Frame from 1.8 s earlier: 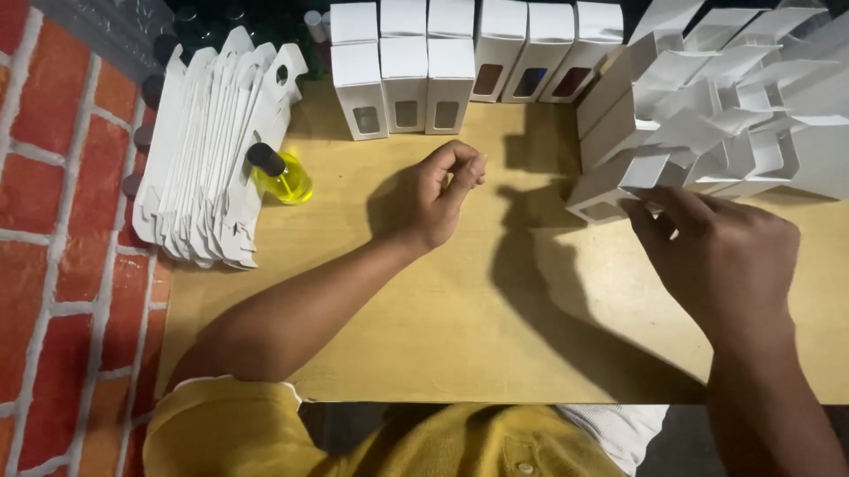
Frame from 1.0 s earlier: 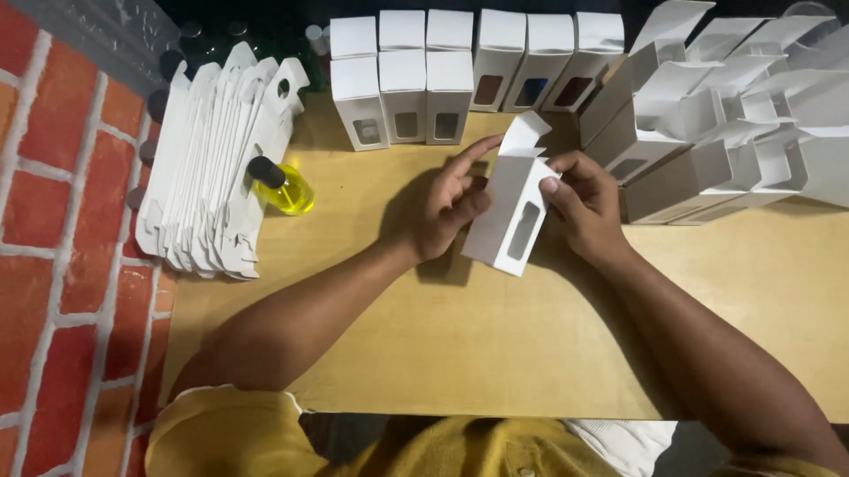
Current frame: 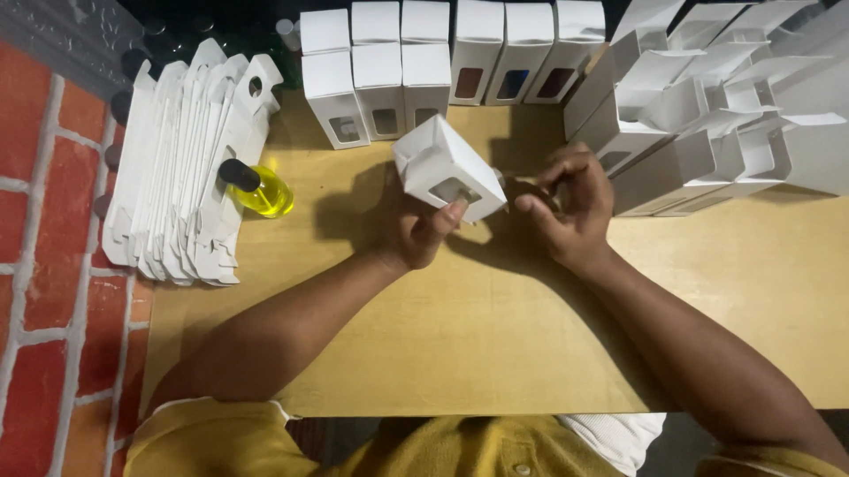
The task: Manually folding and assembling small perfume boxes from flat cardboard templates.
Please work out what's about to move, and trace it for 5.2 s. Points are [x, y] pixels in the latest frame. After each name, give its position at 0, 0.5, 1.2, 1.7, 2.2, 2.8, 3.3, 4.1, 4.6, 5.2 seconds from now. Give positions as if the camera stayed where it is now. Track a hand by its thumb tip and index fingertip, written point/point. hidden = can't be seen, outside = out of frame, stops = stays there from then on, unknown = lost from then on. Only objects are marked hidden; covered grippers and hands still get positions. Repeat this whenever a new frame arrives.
white cardboard perfume box with window: [448, 172] [471, 186] [497, 205] [490, 204] [491, 208] [488, 203] [487, 200] [480, 202] [479, 202] [489, 197]
left hand: [472, 202]/[447, 156] [484, 222]/[449, 144] [492, 235]/[492, 209] [488, 234]/[494, 218] [492, 238]/[485, 194] [489, 237]/[472, 180] [474, 228]/[474, 203] [465, 209]/[466, 186] [465, 210]/[466, 189] [472, 214]/[468, 163]
right hand: [523, 199]/[548, 177] [499, 218]/[525, 148] [493, 242]/[505, 220] [497, 232]/[502, 226] [499, 235]/[511, 205] [503, 237]/[501, 209] [494, 234]/[497, 197] [496, 224]/[492, 190] [496, 224]/[490, 192] [505, 218]/[514, 158]

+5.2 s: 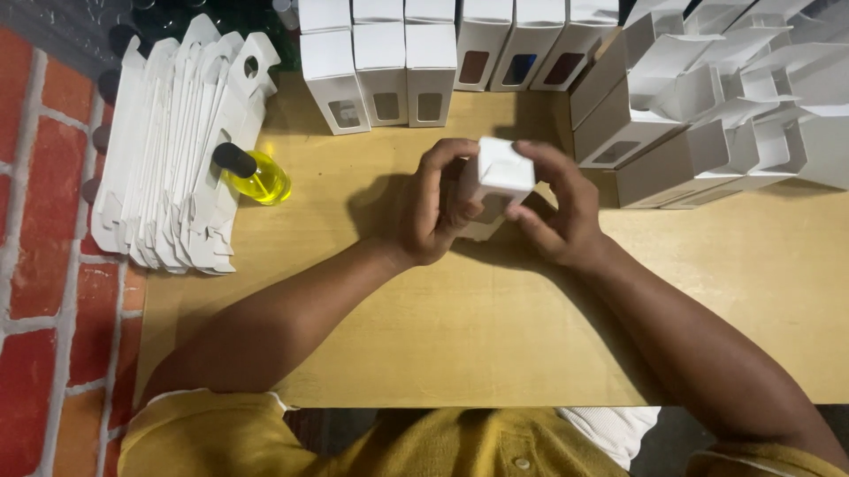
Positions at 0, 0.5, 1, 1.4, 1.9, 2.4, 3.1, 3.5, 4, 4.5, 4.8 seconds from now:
white cardboard perfume box with window: [495, 187] [515, 200] [513, 194] [468, 192] [496, 211] [494, 189] [497, 186] [498, 187] [498, 197] stops
left hand: [478, 204]/[475, 150] [473, 191]/[505, 167] [497, 227]/[516, 173] [474, 193]/[451, 208] [461, 221]/[461, 203] [493, 217]/[481, 171] [495, 207]/[490, 172] [494, 211]/[492, 174] [501, 225]/[508, 170] [493, 225]/[496, 156] [490, 228]/[495, 169]
right hand: [511, 209]/[521, 146] [560, 162]/[544, 126] [536, 167]/[509, 143] [480, 240]/[498, 239] [513, 230]/[532, 171] [496, 213]/[507, 168] [506, 229]/[571, 135] [507, 228]/[558, 154] [504, 236]/[515, 178] [523, 228]/[544, 178] [513, 219]/[530, 185]

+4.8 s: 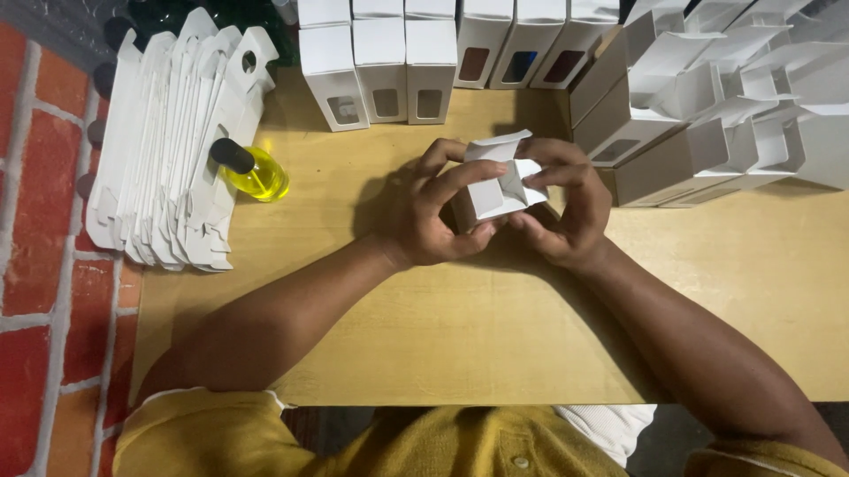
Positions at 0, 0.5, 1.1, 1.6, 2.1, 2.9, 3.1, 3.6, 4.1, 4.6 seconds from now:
white cardboard perfume box with window: [497, 195] [489, 192] [502, 198] [500, 206] [497, 205] [496, 210] [499, 213] [497, 193] [489, 172] [500, 186]
left hand: [489, 226]/[496, 166] [460, 191]/[454, 160] [487, 220]/[475, 173] [481, 241]/[501, 142] [483, 254]/[504, 149] [498, 250]/[496, 138] [496, 255]/[498, 142] [505, 232]/[490, 156] [486, 199]/[473, 133] [499, 220]/[482, 123]
right hand: [513, 216]/[530, 182] [510, 212]/[548, 192] [510, 229]/[544, 204] [512, 240]/[549, 216] [509, 242]/[538, 213] [500, 249]/[513, 228] [496, 249]/[510, 229] [522, 234]/[527, 192] [551, 203]/[550, 170] [529, 215]/[516, 170]

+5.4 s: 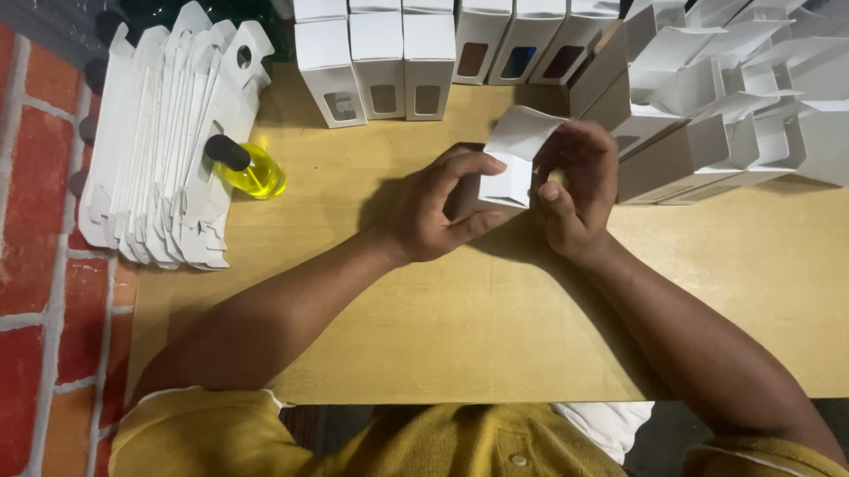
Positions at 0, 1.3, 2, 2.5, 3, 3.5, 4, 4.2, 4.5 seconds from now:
left hand: [500, 220]/[496, 164] [501, 220]/[511, 188] [497, 223]/[505, 193] [496, 222]/[501, 193] [497, 219]/[498, 187] stops
right hand: [551, 186]/[566, 121] [545, 214]/[535, 176] [537, 213]/[533, 184] [533, 217]/[524, 194] [512, 222]/[517, 193] [512, 218]/[515, 189] [514, 215]/[516, 182] [520, 215]/[511, 187] [522, 215]/[509, 195]

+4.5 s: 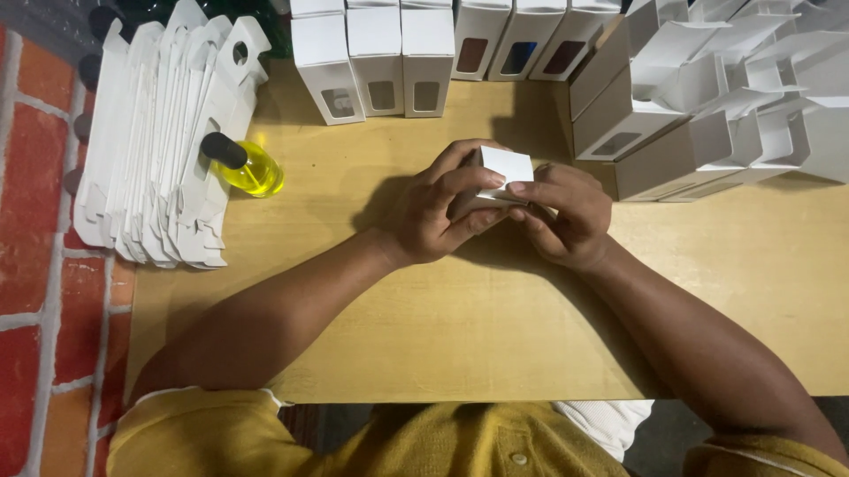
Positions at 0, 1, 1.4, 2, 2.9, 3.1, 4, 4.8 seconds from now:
left hand: [493, 215]/[496, 180] [487, 211]/[485, 167] [492, 210]/[495, 168] [497, 220]/[496, 186] [500, 217]/[486, 164] [499, 216]/[485, 162] [492, 213]/[498, 175] [493, 214]/[494, 176]
right hand: [523, 213]/[510, 192] [529, 200]/[543, 172] [522, 199]/[527, 170] [547, 205]/[576, 140] [551, 198]/[534, 175] [547, 204]/[529, 179] [524, 207]/[523, 179] [520, 206]/[535, 168]

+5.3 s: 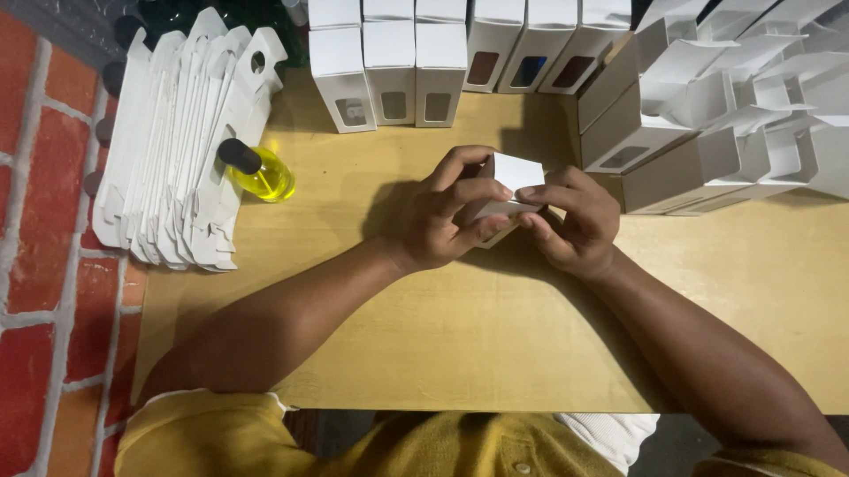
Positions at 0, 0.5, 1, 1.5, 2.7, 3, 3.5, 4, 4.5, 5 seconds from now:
white cardboard perfume box with window: [503, 196] [502, 196] [503, 193] [502, 194] [502, 197] [503, 190] [499, 180] [524, 159] [535, 159] [545, 154]
left hand: [502, 223]/[504, 194] [500, 221]/[498, 192] [501, 216]/[496, 188] [499, 218]/[494, 190] [499, 220]/[495, 192] [502, 216]/[490, 189] [498, 197]/[488, 154] [505, 197]/[493, 124] [509, 215]/[490, 164] [513, 290]/[476, 271]
right hand: [525, 217]/[523, 196] [527, 210]/[533, 189] [528, 207]/[564, 135] [524, 210]/[522, 165] [529, 224]/[532, 172] [523, 220]/[540, 148] [496, 203]/[519, 138] [526, 188]/[580, 124] [551, 182]/[605, 124] [548, 179]/[617, 124]

